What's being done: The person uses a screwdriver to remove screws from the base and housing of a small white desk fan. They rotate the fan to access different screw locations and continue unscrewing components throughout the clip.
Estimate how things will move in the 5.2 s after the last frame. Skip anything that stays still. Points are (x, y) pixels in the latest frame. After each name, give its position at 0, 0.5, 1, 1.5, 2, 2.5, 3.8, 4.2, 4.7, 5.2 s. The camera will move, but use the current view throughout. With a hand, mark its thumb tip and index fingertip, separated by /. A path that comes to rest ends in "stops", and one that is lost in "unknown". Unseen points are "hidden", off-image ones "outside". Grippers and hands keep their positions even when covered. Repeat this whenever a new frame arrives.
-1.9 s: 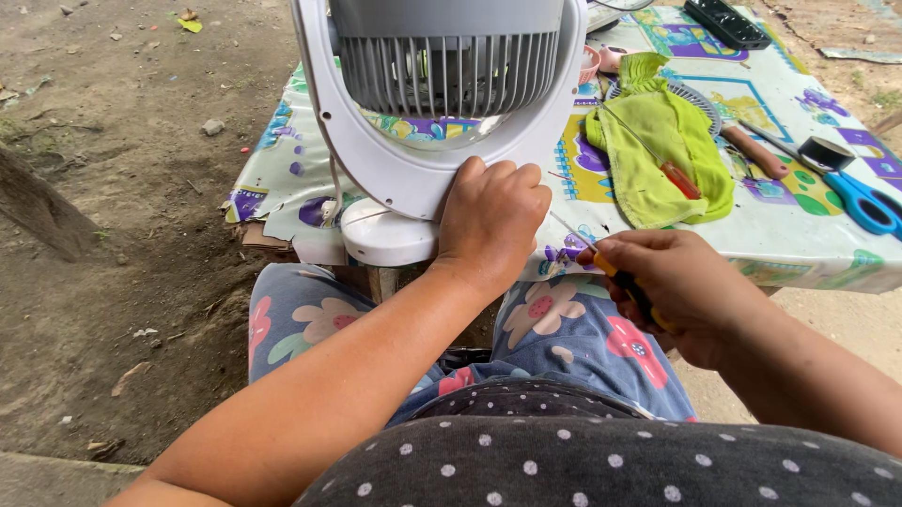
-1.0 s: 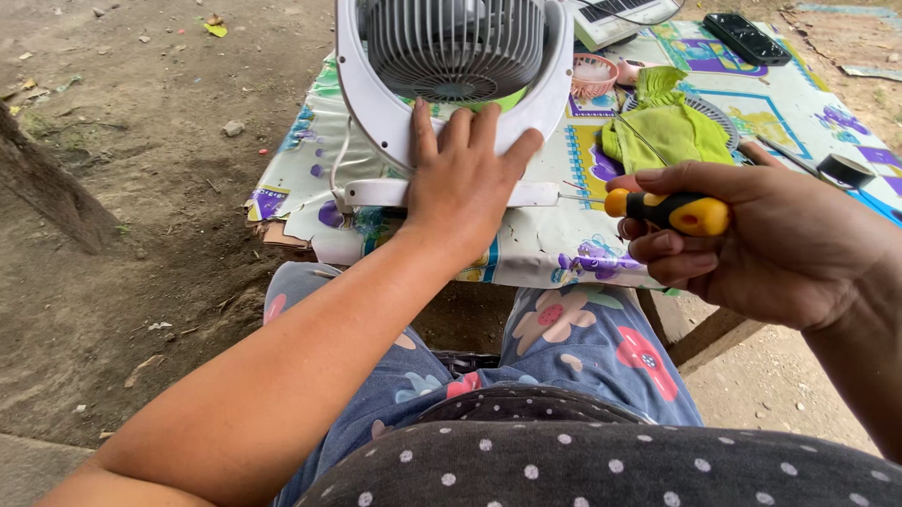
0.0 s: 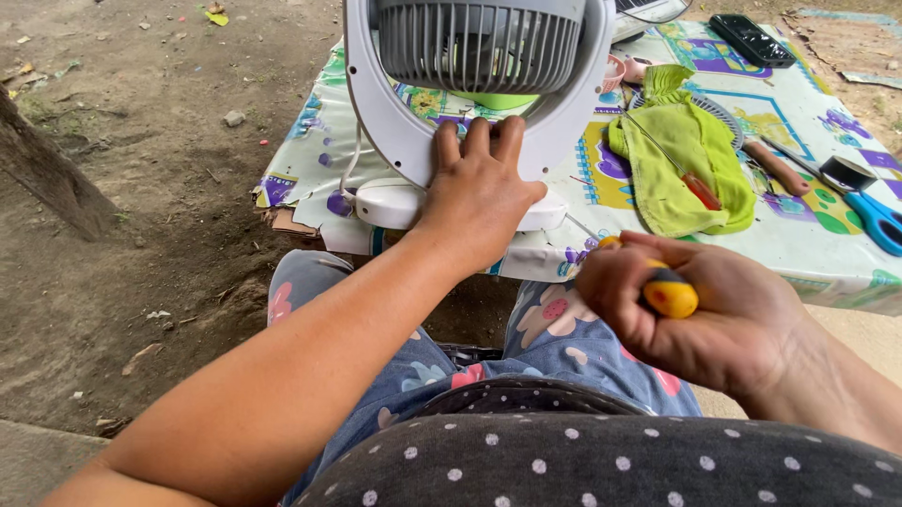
white and gray desk fan: (474, 82) (479, 92) (459, 70) (443, 57) (450, 68) (446, 74) stops
yellow and black screwdriver: (634, 265) (604, 278) (639, 177) (712, 81) (700, 111) (669, 89) (583, 64) (583, 62) (586, 63) (585, 43)
left hand: (501, 207)/(525, 206) (512, 217)/(527, 212) (505, 184)/(516, 174) (486, 160)/(532, 141) (495, 167)/(531, 142) (487, 174)/(525, 150) (482, 175)/(513, 150) (494, 177)/(513, 149) stops
right hand: (627, 244)/(636, 255) (601, 279)/(612, 315) (647, 168)/(661, 175) (770, 78)/(777, 66) (756, 77)/(744, 116) (702, 58)/(691, 73) (570, 51)/(600, 26) (569, 42)/(598, 18) (577, 39)/(590, 25) (585, 35)/outside

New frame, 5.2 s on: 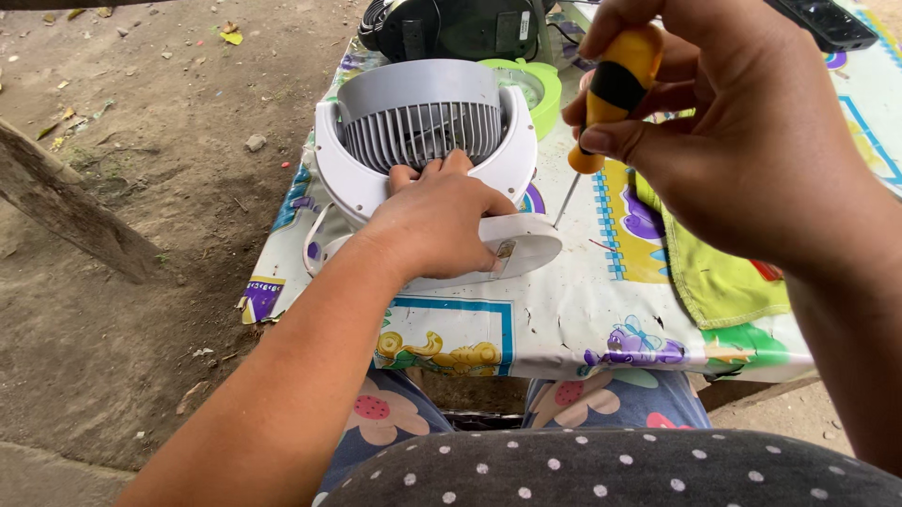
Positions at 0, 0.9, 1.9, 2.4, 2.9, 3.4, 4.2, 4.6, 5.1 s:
white and gray desk fan: (423, 152) (419, 156) (422, 150) (420, 151) (423, 151) (430, 153) (483, 173) (473, 170) (468, 172)
yellow and black screwdriver: (592, 145) (592, 155) (601, 168) (600, 156) (604, 154) (655, 221) (832, 389) (811, 407) (783, 390)
left hand: (493, 275)/(511, 226) (499, 264)/(512, 218) (495, 266)/(513, 220) (495, 263)/(514, 220) (498, 259)/(517, 217) (479, 257)/(532, 233) (532, 300)/(581, 278) stops
right hand: (592, 130)/(606, 54) (575, 141)/(624, 87) (626, 33)/(641, 65) outside/(660, 28) (633, 30)/(608, 39) (677, 225)/(670, 198) (893, 374)/outside (856, 400)/(874, 399) (823, 386)/(845, 384)

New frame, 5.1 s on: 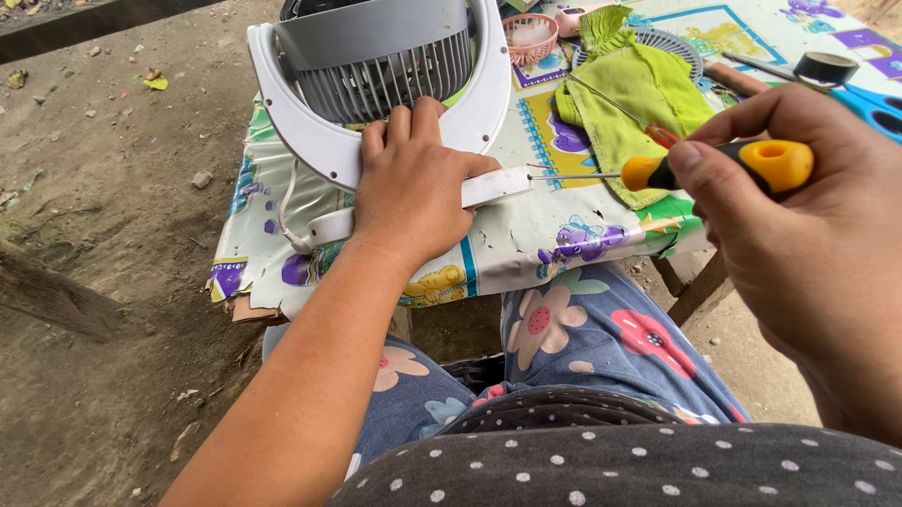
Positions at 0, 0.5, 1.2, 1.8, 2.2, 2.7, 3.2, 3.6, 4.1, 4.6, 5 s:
white and gray desk fan: (382, 96) (384, 109) (410, 125) (390, 132) (390, 135) (385, 135) (396, 135) (387, 145) (402, 164) (393, 167) (358, 140)
yellow and black screwdriver: (655, 172) (603, 187) (634, 248) (627, 242) (625, 242) (618, 245) (607, 257) (617, 265) (612, 306) (599, 297) (612, 205)
left hand: (464, 202)/(499, 172) (464, 199)/(500, 187) (500, 225)/(494, 218) (482, 226)/(484, 224) (483, 226)/(484, 223) (481, 226)/(482, 220) (480, 231)/(483, 226) (479, 237)/(483, 233) (496, 248)/(489, 232) (487, 257)/(487, 243) (470, 244)/(491, 222)
right hand: (677, 152)/(696, 149) (583, 201)/(628, 177) (630, 249)/(617, 258) (632, 228)/(602, 254) (622, 226)/(590, 248) (614, 235)/(594, 252) (605, 248)/(587, 266) (622, 247)/(584, 269) (616, 288)/(582, 308) (599, 285)/(577, 302) (617, 222)/(623, 212)

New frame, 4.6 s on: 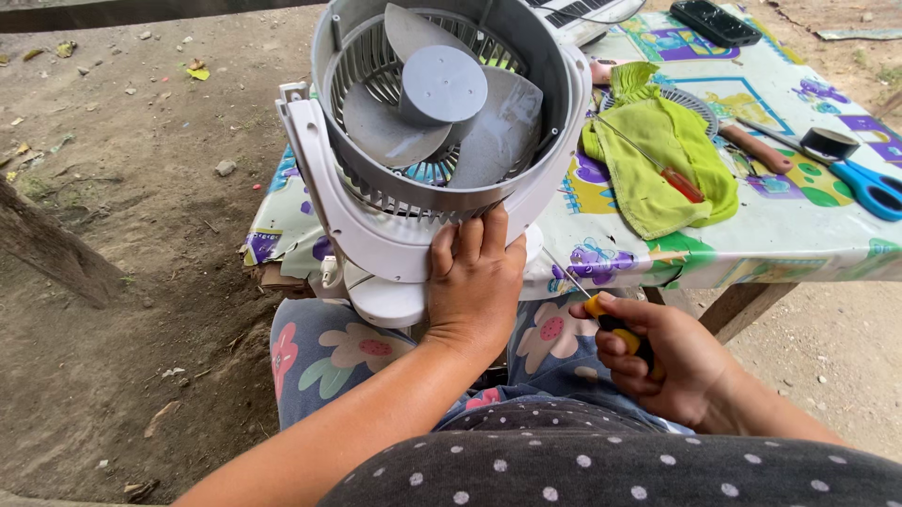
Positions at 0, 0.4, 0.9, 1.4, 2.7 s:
white and gray desk fan: (437, 162) (412, 132) (388, 116) (405, 113) (384, 116)
yellow and black screwdriver: (602, 311) (627, 228) (629, 144) (631, 154) (553, 134)
left hand: (507, 257)/(508, 245) (495, 241)/(516, 225) (479, 193)/(476, 184) (488, 197)/(481, 191) (467, 188)/(472, 175)
right hand: (604, 300)/(581, 314) (629, 242)/(634, 236) (617, 124)/(626, 167) (636, 157)/(659, 153) (609, 116)/(573, 109)

